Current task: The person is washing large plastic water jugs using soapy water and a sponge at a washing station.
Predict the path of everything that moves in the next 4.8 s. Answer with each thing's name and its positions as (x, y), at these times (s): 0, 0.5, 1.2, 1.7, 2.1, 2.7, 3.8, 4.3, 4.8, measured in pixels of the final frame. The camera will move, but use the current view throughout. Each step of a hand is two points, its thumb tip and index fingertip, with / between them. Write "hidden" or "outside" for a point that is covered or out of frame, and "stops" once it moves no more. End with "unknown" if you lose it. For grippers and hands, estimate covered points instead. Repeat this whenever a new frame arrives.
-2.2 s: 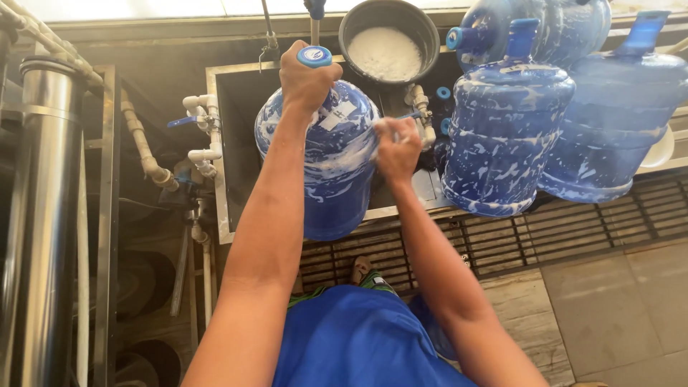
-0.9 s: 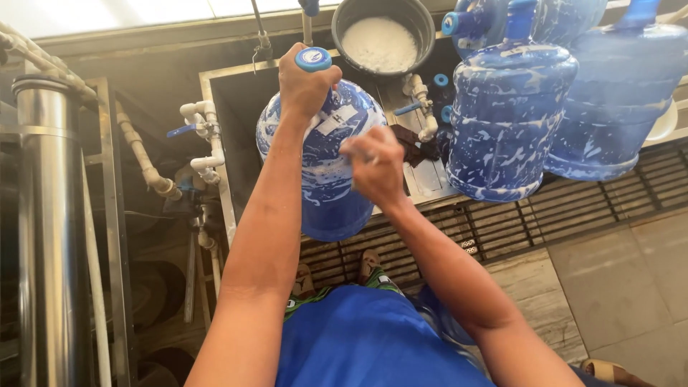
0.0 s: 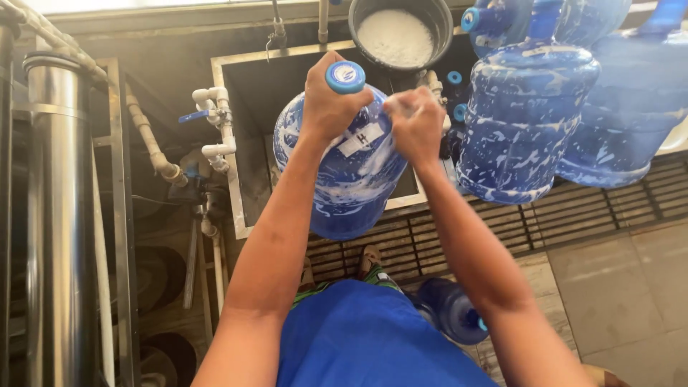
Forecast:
large blue plastic water jug: (344, 153) (354, 154) (360, 157) (354, 150) (346, 141) (348, 143) (301, 147) (228, 214) (241, 210)
small soapy white sponge: (391, 108) (389, 83) (390, 86) (387, 88) (390, 184) (392, 171) (363, 163) (287, 159) (194, 224)
left hand: (370, 89)/(351, 81) (381, 109)/(368, 90) (378, 98)/(370, 75) (374, 76)/(361, 63) (358, 56)/(349, 48) (356, 52)/(346, 48) (279, 62)/(267, 51) (150, 270)/(123, 252) (143, 264)/(133, 263)
right hand: (388, 102)/(389, 101) (387, 93)/(392, 60) (388, 82)/(389, 71) (392, 89)/(387, 80) (396, 177)/(392, 172) (395, 157)/(387, 159) (362, 162)/(366, 152) (285, 164)/(281, 154) (199, 225)/(190, 221)

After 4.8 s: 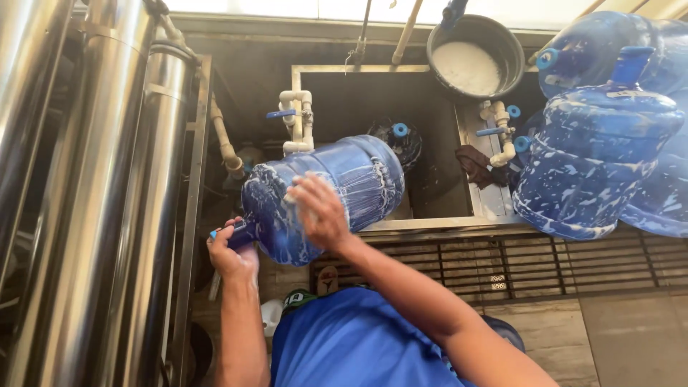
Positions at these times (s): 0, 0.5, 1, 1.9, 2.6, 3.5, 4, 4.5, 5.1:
large blue plastic water jug: (320, 196) (318, 201) (325, 193) (329, 183) (334, 190) (321, 190) (321, 183) (322, 185) (327, 185)
small soapy white sponge: (295, 198) (335, 211) (375, 153) (341, 199) (344, 208) (317, 171) (336, 208) (382, 161) (359, 148)
left hand: (229, 227)/(220, 225) (224, 218)/(217, 221) (246, 217)/(231, 217) (245, 213)/(226, 223) (250, 220)/(236, 222) (249, 220)/(228, 219) (237, 208)/(224, 214) (249, 219)/(230, 217) (241, 214)/(227, 219)
right hand: (300, 200)/(291, 194) (332, 202)/(338, 178) (370, 150)/(366, 135) (341, 194)/(341, 167) (342, 203)/(340, 174) (314, 171)/(301, 155) (334, 201)/(336, 174) (380, 163)/(384, 142) (359, 152)/(356, 132)

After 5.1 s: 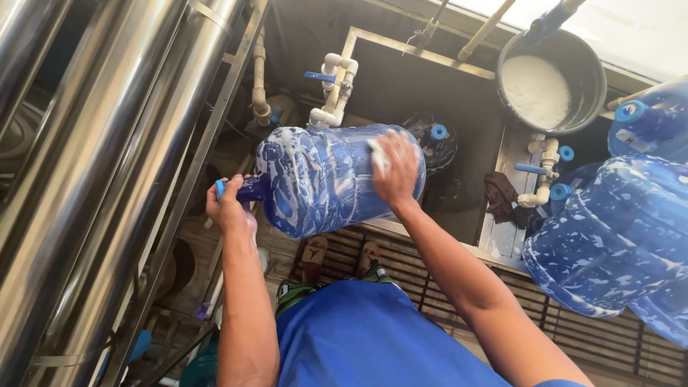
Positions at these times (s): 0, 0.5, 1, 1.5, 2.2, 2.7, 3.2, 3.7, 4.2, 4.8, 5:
small soapy white sponge: (378, 153) (341, 209) (334, 208) (334, 212) (333, 222) stops
left hand: (238, 180)/(223, 180) (237, 170)/(218, 169) (282, 173)/(259, 155) (287, 172)/(262, 147) (292, 161)/(264, 145) (294, 144)/(266, 145) (302, 188)/(266, 148) (301, 185)/(265, 150) (295, 175)/(267, 148) (293, 186)/(265, 149) (295, 194)/(265, 147)
right hand: (376, 157)/(381, 135) (337, 210)/(344, 181) (333, 204)/(334, 176) (337, 204)/(336, 179) (331, 213)/(331, 189) stops

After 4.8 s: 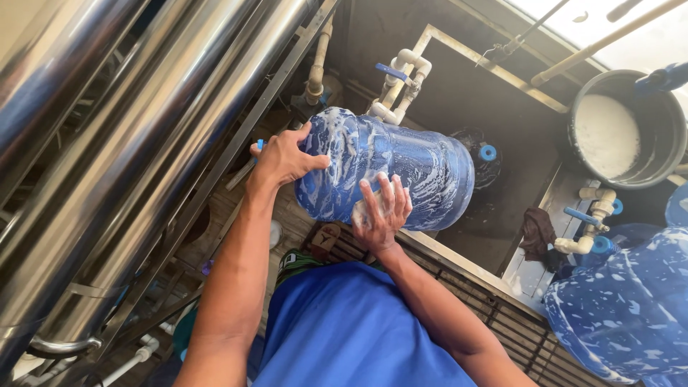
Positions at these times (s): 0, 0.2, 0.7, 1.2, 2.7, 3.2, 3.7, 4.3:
large blue plastic water jug: (376, 172) (375, 172) (372, 170) (374, 172) (374, 170) (368, 170) (363, 173) (361, 177)
small soapy white sponge: (362, 212) (362, 211) (362, 210) (364, 209) (367, 209) (441, 171) (378, 142) (352, 172)
left hand: (327, 166)/(305, 123) (326, 175)/(306, 121) (332, 180)/(306, 128) (331, 171)/(310, 130) (290, 137)/(274, 126) (276, 127)/(266, 129) (275, 144)/(261, 137) (269, 158)/(259, 151)
right hand: (359, 205)/(363, 182) (361, 204)/(364, 182) (361, 205)/(365, 181) (363, 204)/(365, 180) (366, 203)/(368, 178) (429, 170)/(447, 149) (377, 137)/(377, 111) (348, 166)/(342, 146)

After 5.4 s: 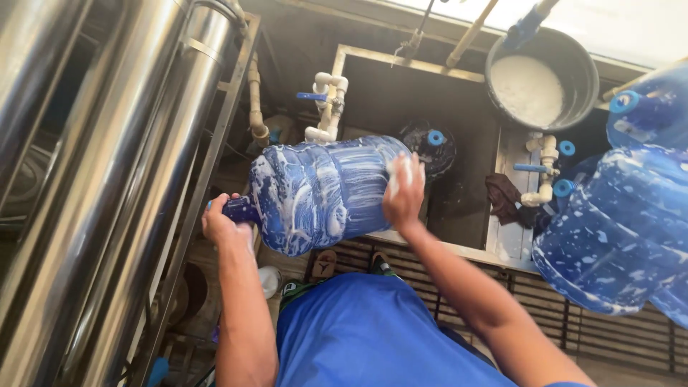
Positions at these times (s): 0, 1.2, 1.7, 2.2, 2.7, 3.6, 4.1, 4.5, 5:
large blue plastic water jug: (325, 193) (340, 196) (349, 181) (352, 181) (362, 164) (344, 172) (332, 172) (343, 175) (328, 170)
small soapy white sponge: (398, 172) (440, 195) (536, 97) (515, 94) (542, 77) (403, 136) (342, 131) (382, 179) (407, 135)
left hand: (224, 191)/(213, 193) (233, 185)/(234, 188) (254, 184)/(256, 185) (259, 199)/(258, 194) (279, 176)/(270, 182) (264, 179)/(250, 174) (264, 185)/(246, 175) (257, 173)/(242, 172) (237, 174)/(216, 163)
right hand: (393, 180)/(397, 157) (443, 194)/(440, 189) (521, 97)/(540, 82) (500, 112)/(516, 78) (529, 79)/(545, 76) (399, 123)/(398, 119) (338, 128)/(327, 116) (380, 172)/(390, 154) (408, 132)/(407, 123)

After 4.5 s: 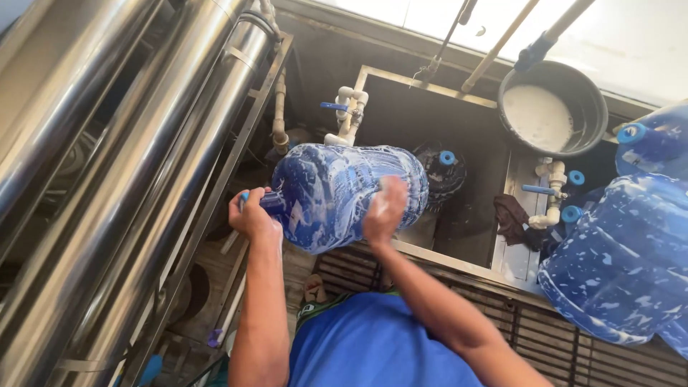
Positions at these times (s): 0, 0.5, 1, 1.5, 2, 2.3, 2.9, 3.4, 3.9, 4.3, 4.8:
large blue plastic water jug: (342, 196) (327, 190) (333, 200) (322, 208) (338, 188) (337, 190) (336, 205) (335, 188) (337, 187) (317, 192) (341, 178)
small soapy white sponge: (380, 200) (404, 160) (353, 158) (392, 212) (334, 170) (413, 191) (405, 236) (334, 158) (400, 143) (400, 206) (404, 143)
left hand: (260, 191)/(245, 190) (241, 192)/(222, 181) (253, 208)/(235, 193) (217, 188)/(213, 189) (246, 167)/(229, 161) (244, 169)/(230, 164) (234, 190)/(228, 190) (238, 186)/(232, 185) (238, 182)/(230, 178) (215, 177)/(214, 181) (246, 180)/(234, 164)
right hand: (378, 193)/(388, 177) (405, 157)/(404, 148) (354, 156)/(341, 144) (383, 221)/(393, 198) (335, 167)/(332, 142) (413, 194)/(417, 175) (403, 233)/(414, 209) (333, 157)/(334, 147) (404, 142)/(401, 134) (399, 209)/(399, 190) (406, 143)/(396, 142)

